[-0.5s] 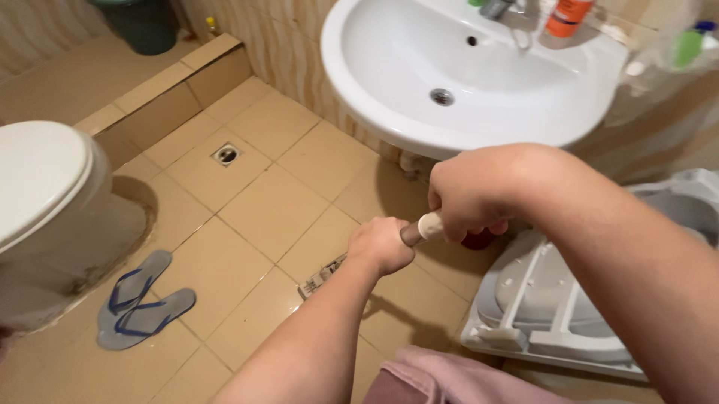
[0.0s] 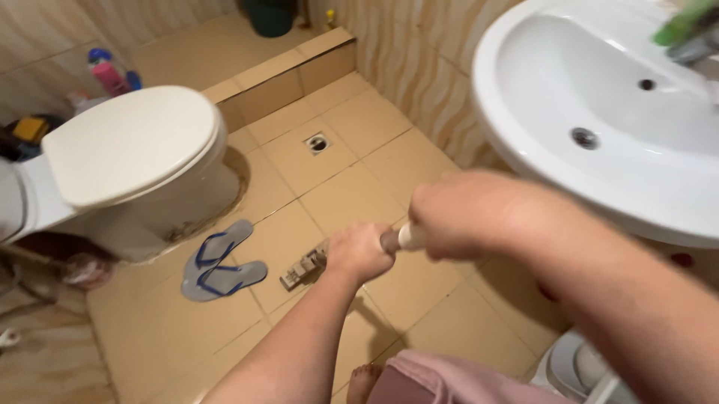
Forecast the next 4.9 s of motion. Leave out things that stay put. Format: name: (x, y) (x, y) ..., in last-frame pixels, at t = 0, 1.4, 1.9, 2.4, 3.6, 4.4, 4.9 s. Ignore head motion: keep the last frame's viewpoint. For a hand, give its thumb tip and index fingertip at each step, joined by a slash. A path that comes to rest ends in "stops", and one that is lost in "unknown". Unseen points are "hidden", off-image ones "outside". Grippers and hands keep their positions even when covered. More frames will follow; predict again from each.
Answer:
long-handled beige sponge mop: (389, 241) (249, 171) (187, 198) (173, 289) outside (273, 256) (270, 251)
left hand: (386, 248)/(391, 245) (259, 190)/(261, 190) (208, 212)/(212, 211) (212, 282)/(212, 269) outside (297, 254)/(297, 244) (285, 255)/(285, 248)
right hand: (425, 247)/(436, 241) (279, 140)/(267, 141) (199, 166)/(196, 165) (135, 305)/(170, 244) outside (215, 222)/(233, 213) (241, 159)/(247, 160)

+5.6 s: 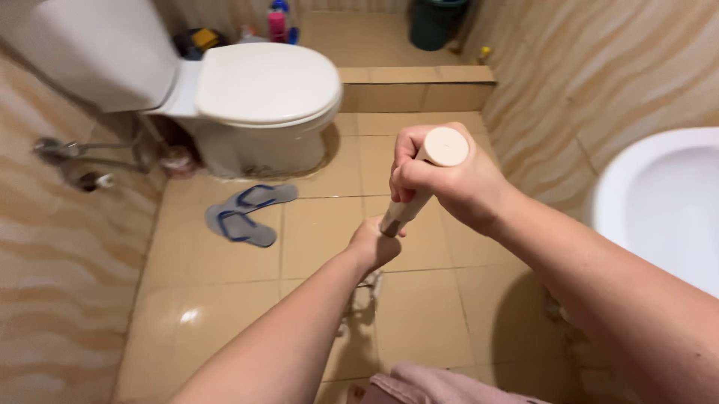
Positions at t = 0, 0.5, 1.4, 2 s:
long-handled beige sponge mop: (390, 226) (435, 196) (372, 201) (424, 221)
left hand: (391, 247)/(400, 238) (430, 215)/(439, 211) (396, 222)/(391, 209) (462, 241)/(448, 210)
right hand: (401, 177)/(412, 184) (458, 111)/(458, 115) (373, 183)/(405, 202) (474, 232)/(484, 235)

